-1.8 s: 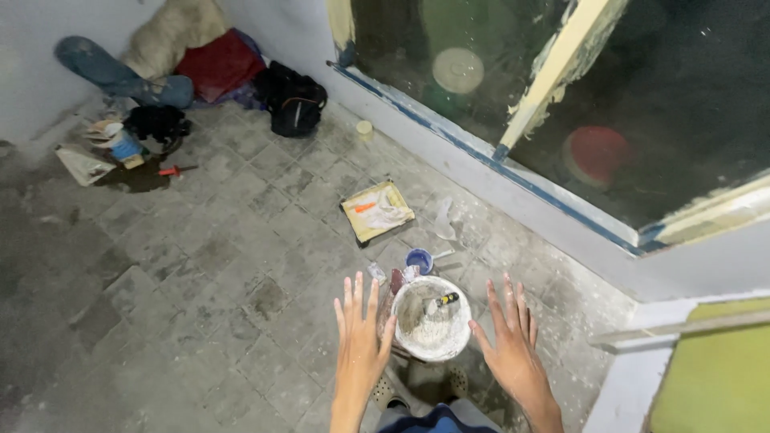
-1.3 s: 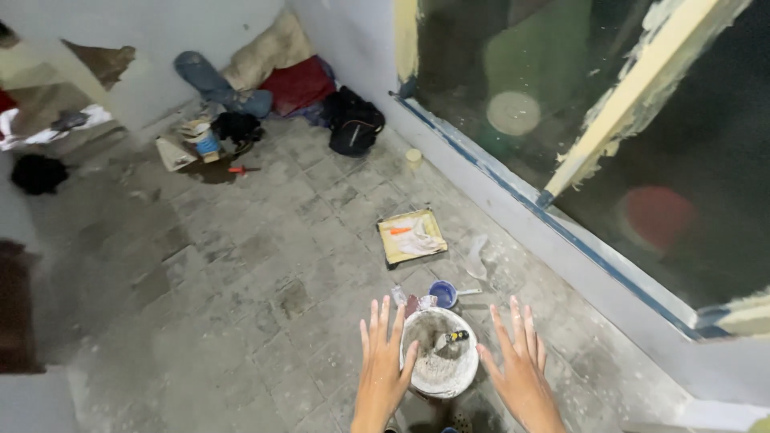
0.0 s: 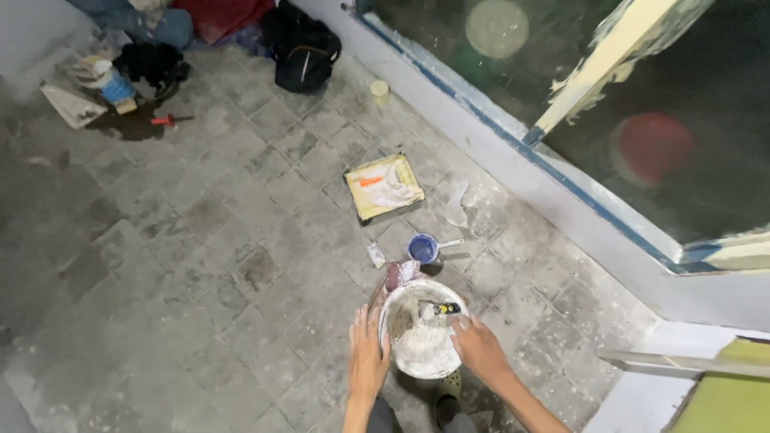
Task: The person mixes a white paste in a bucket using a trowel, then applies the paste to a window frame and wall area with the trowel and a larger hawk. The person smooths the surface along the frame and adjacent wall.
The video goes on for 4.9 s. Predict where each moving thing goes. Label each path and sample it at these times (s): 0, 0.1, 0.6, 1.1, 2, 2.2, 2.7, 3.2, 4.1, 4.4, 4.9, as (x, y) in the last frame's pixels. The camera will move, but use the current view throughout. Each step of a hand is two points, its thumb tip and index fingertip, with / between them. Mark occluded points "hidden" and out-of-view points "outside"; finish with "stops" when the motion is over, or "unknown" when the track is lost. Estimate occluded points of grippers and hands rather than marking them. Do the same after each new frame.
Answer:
small trowel with black and yellow handle: (438, 309) (438, 309) (439, 313) (425, 323) (424, 329) (425, 345) (424, 333) (431, 341) (430, 324) (432, 312) (428, 313)
left hand: (385, 335)/(374, 305) (387, 329)/(376, 305) (386, 325)/(382, 319) (388, 315)/(384, 317) (387, 317)/(388, 323) (386, 317)/(388, 325) (388, 316)/(387, 323) (387, 318)/(385, 326) (395, 304)/(389, 298) stops
right hand: (453, 339)/(451, 318) (450, 336)/(441, 315) (450, 328)/(435, 311) (436, 332)/(427, 317) (426, 337)/(426, 322) (428, 346)/(426, 336) (429, 341)/(424, 325) (435, 346)/(434, 339) (436, 337)/(431, 318) (432, 321)/(434, 308) (423, 314)/(425, 304)

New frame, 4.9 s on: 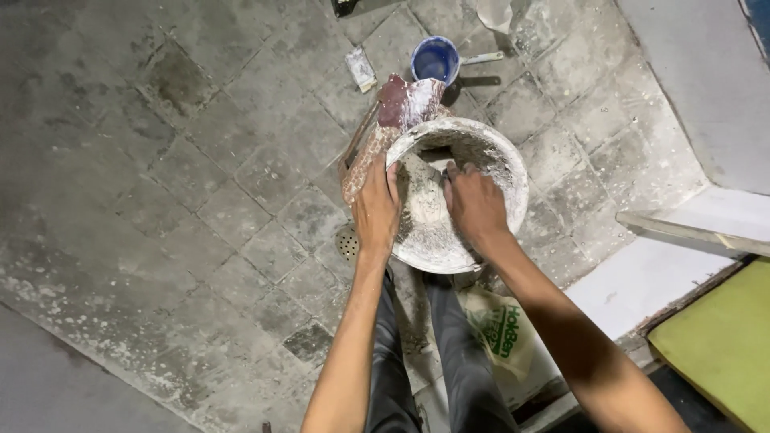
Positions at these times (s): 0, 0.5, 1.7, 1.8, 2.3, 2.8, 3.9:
white plaster bucket: (457, 195) (453, 188) (433, 198) (433, 198) (431, 195) stops
small trowel with black and yellow handle: (448, 173) (450, 183) (435, 217) (424, 218) (413, 219) (402, 210) (419, 224)
left hand: (392, 167)/(382, 153) (385, 171)/(372, 158) (356, 179)/(353, 167) (355, 189)/(362, 182) (354, 194)/(357, 182) (349, 189)/(351, 176) (353, 199)/(347, 194)
right hand: (446, 181)/(452, 161) (452, 198)/(453, 181) (444, 239)/(450, 212) (434, 243)/(438, 217) (423, 244)/(431, 222) (404, 221)/(415, 203) (430, 248)/(433, 231)

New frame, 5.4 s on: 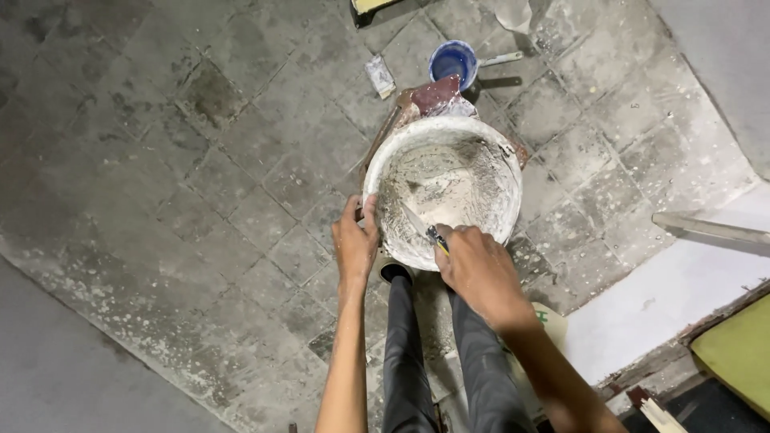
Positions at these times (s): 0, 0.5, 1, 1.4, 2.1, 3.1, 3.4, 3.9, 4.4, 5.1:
small trowel with black and yellow handle: (428, 231) (429, 229) (443, 238) (451, 233) (456, 232) (455, 239) (454, 240) (439, 233) (433, 245) (428, 244)
left hand: (371, 197)/(363, 197) (371, 195)/(365, 196) (370, 202)/(375, 201) (369, 199)/(373, 200) (368, 199)/(370, 196) (371, 200)/(372, 198) (377, 203)/(378, 202) (375, 204)/(376, 201) (377, 203)/(378, 205) (374, 205)/(379, 209)
right hand: (443, 250)/(447, 230) (439, 241)/(437, 231) (456, 251)/(462, 249) (467, 240)/(486, 243) (475, 241)/(472, 235) (469, 258)/(464, 240) (468, 255)/(470, 249) (443, 247)/(453, 240) (440, 278)/(447, 259) (429, 254)/(436, 239)

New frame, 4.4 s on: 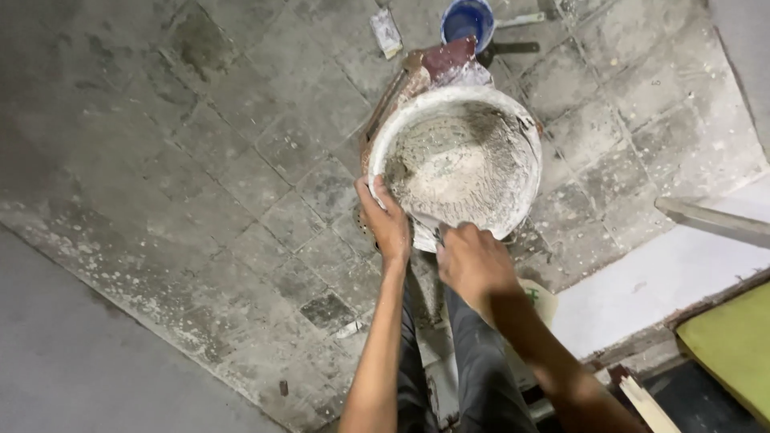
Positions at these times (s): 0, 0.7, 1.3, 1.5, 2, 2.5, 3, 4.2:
small trowel with black and yellow handle: (436, 229) (431, 229) (427, 224) (424, 219) (427, 212) (433, 195) (420, 194) (432, 199)
right hand: (442, 264)/(449, 245) (433, 239)/(440, 224) (427, 250)/(435, 242) (429, 235)/(437, 225) (428, 219)/(439, 222) (437, 205)/(448, 206) (420, 203)/(430, 205) (439, 213)/(440, 218)

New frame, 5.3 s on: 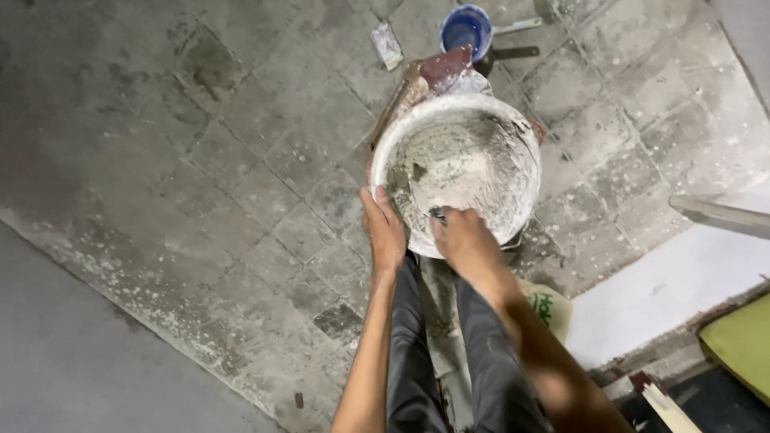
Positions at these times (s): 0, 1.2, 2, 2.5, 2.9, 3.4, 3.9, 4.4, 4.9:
small trowel with black and yellow handle: (432, 210) (430, 177) (428, 181) (427, 184) (444, 199) (454, 230) (458, 221) (453, 226) (448, 224)
left hand: (380, 189)/(382, 192) (379, 190)/(381, 188) (381, 187)/(382, 184) (380, 192)/(375, 179) (375, 186)/(373, 173) (372, 189)/(375, 182) (375, 185)/(368, 174) (374, 185)/(373, 175) (375, 189)/(371, 183)
right hand: (432, 220)/(443, 221) (431, 185)/(433, 190) (428, 194)/(435, 203) (429, 195)/(433, 205) (463, 218)/(470, 218) (467, 245)/(475, 224) (471, 228)/(475, 227) (463, 242)/(461, 222) (456, 232)/(463, 234)

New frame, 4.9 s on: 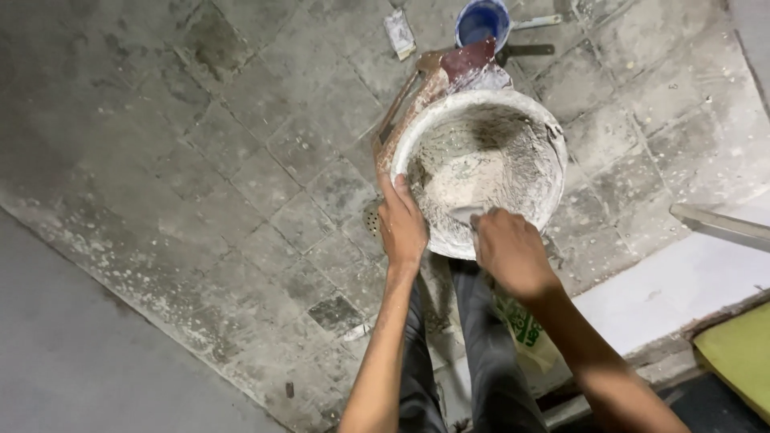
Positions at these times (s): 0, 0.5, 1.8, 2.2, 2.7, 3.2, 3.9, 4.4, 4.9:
white plaster bucket: (478, 174) (481, 172) (479, 169) (479, 173) (481, 173) (484, 179) (489, 189) (484, 184) (484, 183)
small trowel with black and yellow handle: (472, 219) (474, 218) (468, 206) (467, 214) (455, 228) (465, 223) (500, 227) (493, 237) (485, 231)
left hand: (401, 178)/(394, 171) (401, 177)/(398, 173) (400, 175)/(396, 168) (400, 176)/(398, 171) (401, 176)/(400, 169) (404, 172)/(406, 173) (402, 167)/(383, 161) (407, 221)/(391, 207) (423, 222)/(400, 208)
right hand: (480, 228)/(486, 230) (482, 237)/(484, 223) (473, 225)/(473, 210) (472, 234)/(471, 221) (458, 249)/(461, 229) (471, 243)/(481, 231) (512, 250)/(513, 227) (503, 263)/(504, 241) (495, 252)/(493, 233)

